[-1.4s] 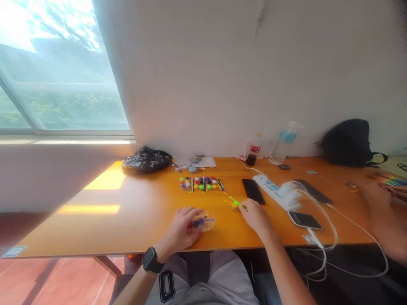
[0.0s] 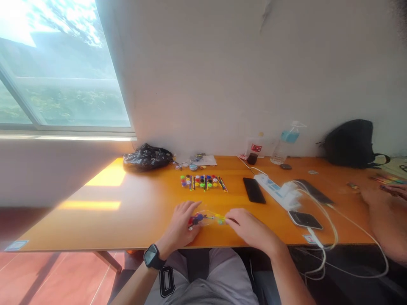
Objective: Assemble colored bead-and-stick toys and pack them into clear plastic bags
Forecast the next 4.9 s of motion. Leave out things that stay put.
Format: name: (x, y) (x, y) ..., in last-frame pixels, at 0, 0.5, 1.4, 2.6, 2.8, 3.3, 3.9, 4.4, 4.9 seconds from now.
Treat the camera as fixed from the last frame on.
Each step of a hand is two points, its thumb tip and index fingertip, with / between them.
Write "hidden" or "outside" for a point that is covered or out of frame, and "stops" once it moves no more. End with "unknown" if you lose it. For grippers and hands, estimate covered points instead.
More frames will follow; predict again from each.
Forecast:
clear plastic bag of toys: (201, 220) (200, 221) (198, 220) (194, 199) (197, 199) (199, 207) (198, 209) (198, 210) (202, 210)
yellow and green bead-and-stick toys: (220, 220) (207, 216) (199, 217) hidden hidden hidden hidden hidden hidden
left hand: (200, 222)/(203, 204) (201, 224)/(205, 206) (199, 224)/(206, 206) (203, 205)/(201, 197) (204, 206)/(202, 200) (204, 210)/(202, 204) (204, 210)/(203, 207) (199, 199)/(199, 195) (192, 192)/(192, 192)
right hand: (227, 218)/(230, 230) (211, 211)/(204, 215) (208, 216)/(202, 217) (203, 198)/(205, 182) (205, 199)/(204, 197) unknown

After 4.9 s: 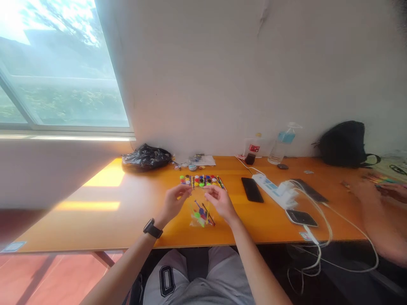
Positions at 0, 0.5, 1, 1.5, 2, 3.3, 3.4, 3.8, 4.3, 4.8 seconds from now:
clear plastic bag of toys: (201, 209) (202, 214) (198, 214) (199, 217) (198, 217) (196, 215) (196, 215) (195, 209) (199, 217) (199, 214)
left hand: (192, 191)/(192, 191) (197, 194)/(196, 194) (193, 194)/(188, 195) (190, 194)/(191, 197) (195, 198)/(195, 197) (193, 194)/(192, 197) (193, 194)/(192, 197) (190, 190)/(189, 194) (197, 199)/(197, 197) (193, 198)/(196, 196)
right hand: (205, 194)/(204, 189) (199, 193)/(201, 187) (207, 190)/(205, 191) (212, 196)/(209, 198) (205, 197)/(202, 197) (205, 197)/(202, 201) (205, 198)/(203, 201) (213, 190)/(209, 189) (205, 197)/(203, 197) (208, 198)/(203, 197)

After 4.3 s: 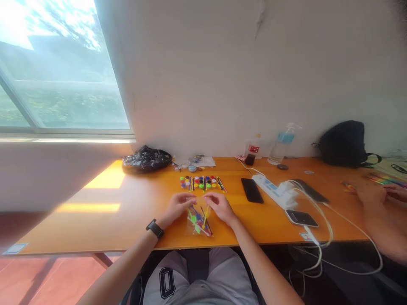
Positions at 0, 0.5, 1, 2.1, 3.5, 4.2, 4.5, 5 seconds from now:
right hand: (205, 198)/(203, 198) (208, 199)/(203, 198) (209, 198)/(205, 200) (207, 205)/(201, 206) stops

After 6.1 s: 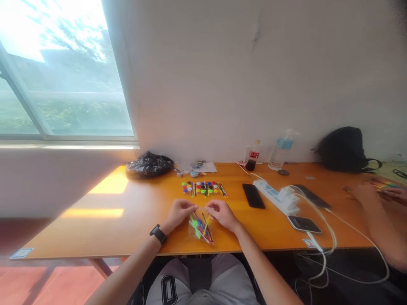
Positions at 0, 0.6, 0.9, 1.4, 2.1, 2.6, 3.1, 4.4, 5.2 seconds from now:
clear plastic bag of toys: (201, 225) (228, 171) stops
blue bead: (185, 191) (185, 191) (185, 191) (185, 191) (185, 203) (185, 207) (202, 219) stops
blue stick: hidden hidden hidden hidden (190, 194) (192, 205) (206, 213) (205, 219) (204, 219)
left hand: (199, 208)/(196, 212) (195, 201)/(194, 213) (195, 202)/(194, 212) (185, 199)/(188, 192) (185, 209)/(187, 207) (184, 209)/(185, 211) (199, 226)/(205, 221) (196, 221)/(203, 221) (199, 222)/(203, 221)
right hand: (204, 209)/(206, 212) (236, 166)/(239, 171) (231, 179)/(234, 182) (211, 192)/(209, 192) (189, 201)/(191, 201) (194, 220)/(195, 222) (217, 216)/(213, 214) (205, 217)/(204, 221) (205, 215)/(205, 220)

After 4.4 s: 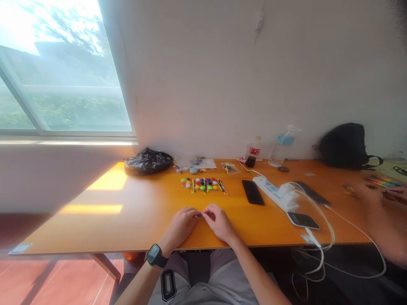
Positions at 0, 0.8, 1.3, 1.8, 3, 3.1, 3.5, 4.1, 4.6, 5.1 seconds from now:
left hand: (195, 216)/(202, 216) (199, 217)/(202, 216) (199, 217)/(204, 216) (201, 219)/(205, 218) (183, 199)/(184, 192) (184, 190)/(186, 186) (190, 182)/(190, 183) (188, 184)/(189, 186) (188, 179)/(187, 180) (186, 177)/(186, 175)
right hand: (204, 213)/(203, 216) (205, 210)/(204, 216) (207, 211)/(207, 218) (208, 211)/(209, 218) (218, 202)/(218, 214) (218, 202)/(218, 214) (204, 188)/(205, 194) (195, 185)/(194, 186) stops

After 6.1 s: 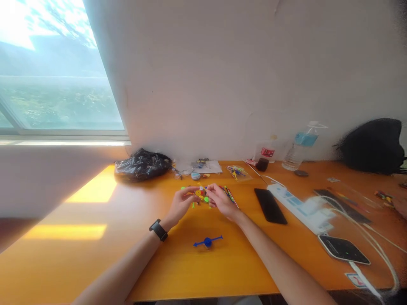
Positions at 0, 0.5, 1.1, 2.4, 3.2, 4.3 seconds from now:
right hand: (206, 190)/(208, 193) (202, 196)/(202, 194) (203, 196)/(202, 195) (208, 189)/(207, 186) (207, 190)/(206, 195) (203, 195)/(204, 203)

